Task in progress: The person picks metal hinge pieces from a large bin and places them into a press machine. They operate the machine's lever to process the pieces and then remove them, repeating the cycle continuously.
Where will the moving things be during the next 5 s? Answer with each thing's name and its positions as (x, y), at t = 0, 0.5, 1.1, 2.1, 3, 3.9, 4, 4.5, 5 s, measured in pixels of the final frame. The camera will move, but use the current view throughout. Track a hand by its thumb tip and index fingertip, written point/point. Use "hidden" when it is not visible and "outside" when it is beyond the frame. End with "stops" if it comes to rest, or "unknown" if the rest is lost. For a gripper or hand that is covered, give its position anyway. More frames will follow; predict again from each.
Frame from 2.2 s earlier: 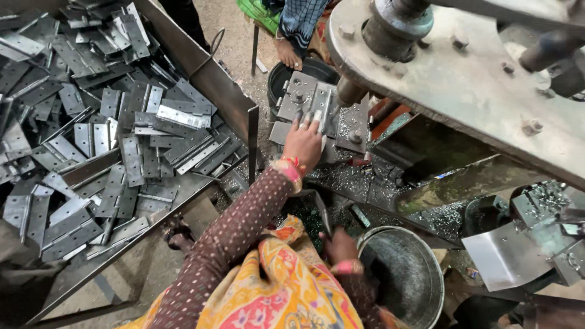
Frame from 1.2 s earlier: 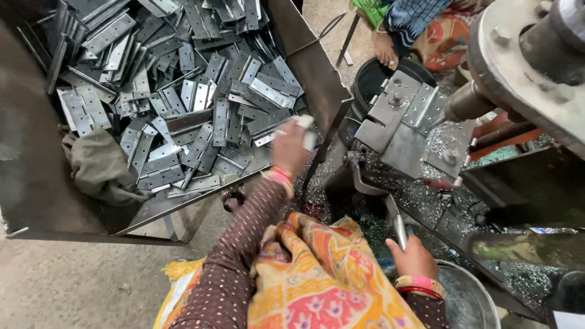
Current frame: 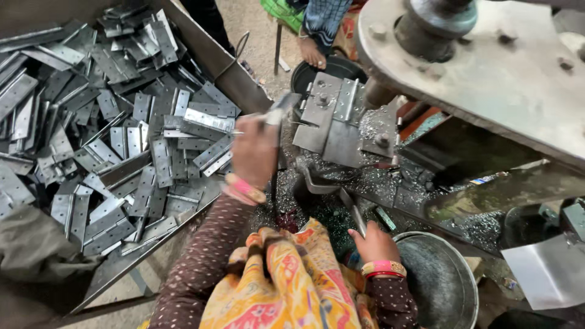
bent metal machine lever: (350, 205) (355, 194) (353, 203) (347, 211) (363, 211) (353, 201) (347, 210) (353, 196) (355, 200)
steel hinge with holes: (349, 101) (349, 101) (350, 81) hidden hidden hidden hidden hidden hidden
steel hinge with holes: (277, 111) (346, 147) (344, 123) (346, 113) (343, 171) (342, 139) (342, 136) (345, 117) (352, 119)
left hand: (272, 136)/(271, 124) (341, 171)/(340, 148) (334, 151)/(332, 137) (335, 142)/(332, 141) (330, 181)/(336, 169) (339, 160)/(333, 151) (335, 160)/(332, 151) (338, 143)/(334, 136) (341, 148)/(337, 143)
right hand: (351, 230)/(369, 233) (354, 220)/(373, 219) (350, 226)/(365, 227) (346, 233)/(361, 234) (380, 201)/(396, 194) (352, 214)/(372, 204) (345, 228)/(361, 224) (351, 216)/(368, 218) (354, 222)/(371, 223)

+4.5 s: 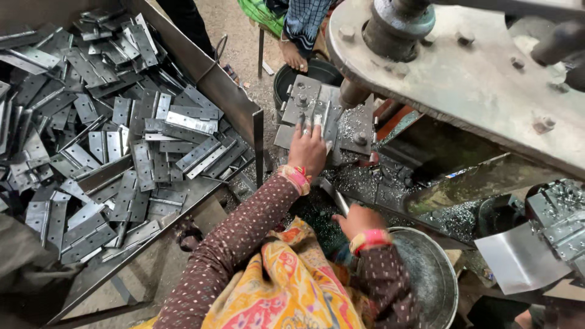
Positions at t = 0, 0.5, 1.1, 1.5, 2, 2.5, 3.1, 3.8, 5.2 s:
bent metal machine lever: (336, 197) (339, 202) (336, 202) (336, 207) (328, 202) (335, 198) (344, 212) (333, 209) (331, 205)
steel hinge with holes: (325, 122) (332, 123) (333, 115) (330, 112) (323, 103) (323, 103) (323, 103) (323, 103) hidden
steel hinge with holes: (197, 154) (197, 154) (197, 154) (197, 154) (197, 154) (206, 154) (313, 149) (324, 135) (323, 112)
left hand: (320, 146)/(317, 140) (323, 151)/(320, 147) (327, 145)/(323, 140) (313, 144)/(320, 137) (304, 143)/(303, 136) (204, 169)/(203, 166) (316, 179)/(313, 160) (323, 157)/(320, 150) (324, 144)/(321, 141)
right hand: (336, 217)/(351, 218) (338, 223)/(355, 224) (333, 224)/(350, 223) (332, 230)/(350, 228) (334, 236)/(347, 231) (342, 230)/(360, 230) (344, 236)/(361, 233) (337, 236)/(351, 236) (332, 234)/(344, 236)

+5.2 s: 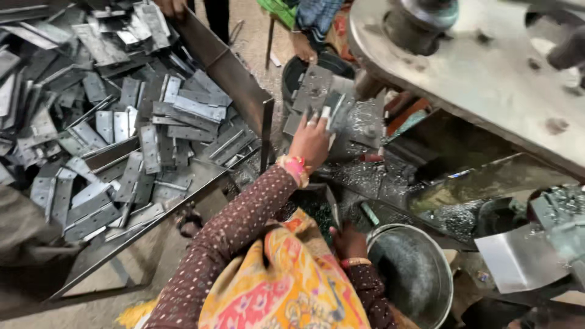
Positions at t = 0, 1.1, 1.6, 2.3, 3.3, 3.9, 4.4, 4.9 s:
steel hinge with holes: (334, 111) (339, 105) (330, 157) (328, 137) (329, 135) (334, 118) (334, 113) (333, 118)
left hand: (331, 144)/(328, 141) (327, 136)/(326, 137) (328, 174)/(333, 164) (336, 164)/(320, 144) (320, 158)/(318, 152) (325, 143)/(322, 140) (325, 144)/(323, 141) (327, 151)/(324, 141)
right hand: (333, 234)/(343, 236) (329, 237)/(341, 238) (339, 226)/(354, 227) (337, 215)/(352, 217) (335, 224)/(349, 227) (335, 222)/(351, 223) (330, 225)/(344, 225) (326, 229)/(340, 233)

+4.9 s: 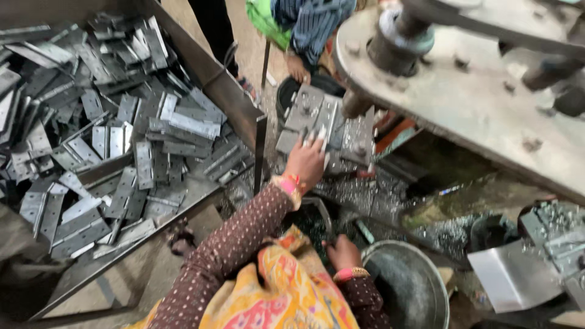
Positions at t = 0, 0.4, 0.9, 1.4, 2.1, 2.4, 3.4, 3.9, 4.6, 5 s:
bent metal machine lever: (326, 219) (324, 218) (341, 203) (336, 206) (342, 216) (342, 211) (335, 215) (335, 219) (336, 211) (336, 219)
steel hinge with holes: (330, 125) (324, 108) (340, 113) (340, 113) (340, 113) (340, 113) hidden hidden hidden hidden
steel hinge with holes: hidden hidden hidden (188, 153) (326, 150) (331, 156) (335, 129) (338, 135) (342, 118) (343, 111)
left hand: (324, 158)/(321, 149) (313, 144)/(313, 143) (216, 142)/(216, 124) (196, 170)/(198, 160) (324, 174)/(320, 155) (324, 180)/(318, 163) (328, 153)/(324, 147) (328, 160)/(325, 156) (338, 151)/(330, 150) (338, 139)/(331, 137)
right hand: (324, 236)/(338, 240) (325, 240)/(340, 244) (345, 232)/(362, 235) (341, 236)/(357, 241) (340, 237)/(358, 239) (342, 235)/(359, 238) (335, 234)/(350, 239) (335, 240)/(348, 244) (335, 236)/(351, 240) (336, 240)/(349, 249)

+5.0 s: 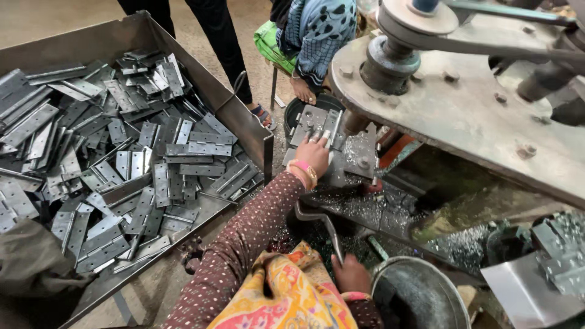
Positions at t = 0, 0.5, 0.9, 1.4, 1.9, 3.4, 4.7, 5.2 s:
bent metal machine lever: (333, 235) (336, 217) (333, 217) (339, 217) (332, 227) (336, 232) (338, 234) (343, 232)
steel hinge with holes: (335, 130) (325, 176) (327, 151) (327, 163) (325, 158) (334, 130) (337, 134) (337, 134)
steel hinge with holes: (210, 144) (210, 144) (210, 144) (210, 144) (210, 144) (210, 144) (227, 147) (326, 173)
left hand: (331, 156)/(325, 154) (319, 200)/(318, 191) (320, 167)/(317, 163) (321, 181)/(319, 172) (320, 179)/(315, 174) (331, 158)/(328, 151) (211, 164)/(220, 150) (321, 199)/(312, 180)
right hand: (333, 256)/(347, 265) (346, 219)/(363, 217) (346, 220)/(367, 216) (339, 227)/(354, 223) (333, 257)/(349, 246) (334, 258)/(348, 262) (336, 259)/(354, 262) (339, 256)/(357, 255)

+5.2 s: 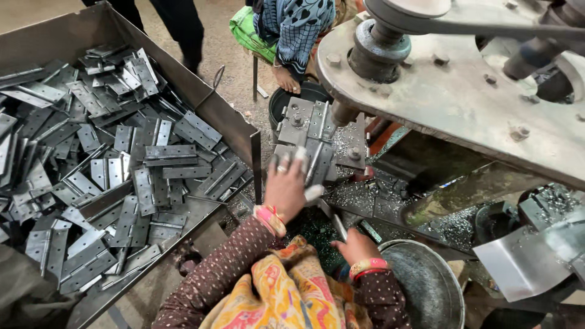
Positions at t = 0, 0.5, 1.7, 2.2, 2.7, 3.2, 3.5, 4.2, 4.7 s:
bent metal machine lever: (335, 219) (329, 227) (325, 231) (326, 228) (331, 216) (336, 218) (334, 215) (329, 219) (328, 215)
steel hinge with holes: (314, 163) (318, 154) (318, 134) (318, 121) (313, 168) (295, 156) (309, 156) (315, 150) (311, 146)
left hand: (310, 189)/(300, 171) (311, 176)/(309, 168) (313, 162)/(312, 163) (312, 149)/(309, 152) (312, 197)/(311, 185) (319, 175)/(317, 162) (306, 187)/(293, 156) (320, 171)/(308, 165) (312, 183)/(303, 166)
right hand: (332, 243)/(350, 240) (330, 248)/(343, 250) (326, 248)/(342, 251) (325, 251)/(340, 257) (342, 209)/(359, 205) (348, 210)/(363, 207) (342, 212)/(357, 208) (326, 236)/(344, 223) (327, 238)/(343, 232)

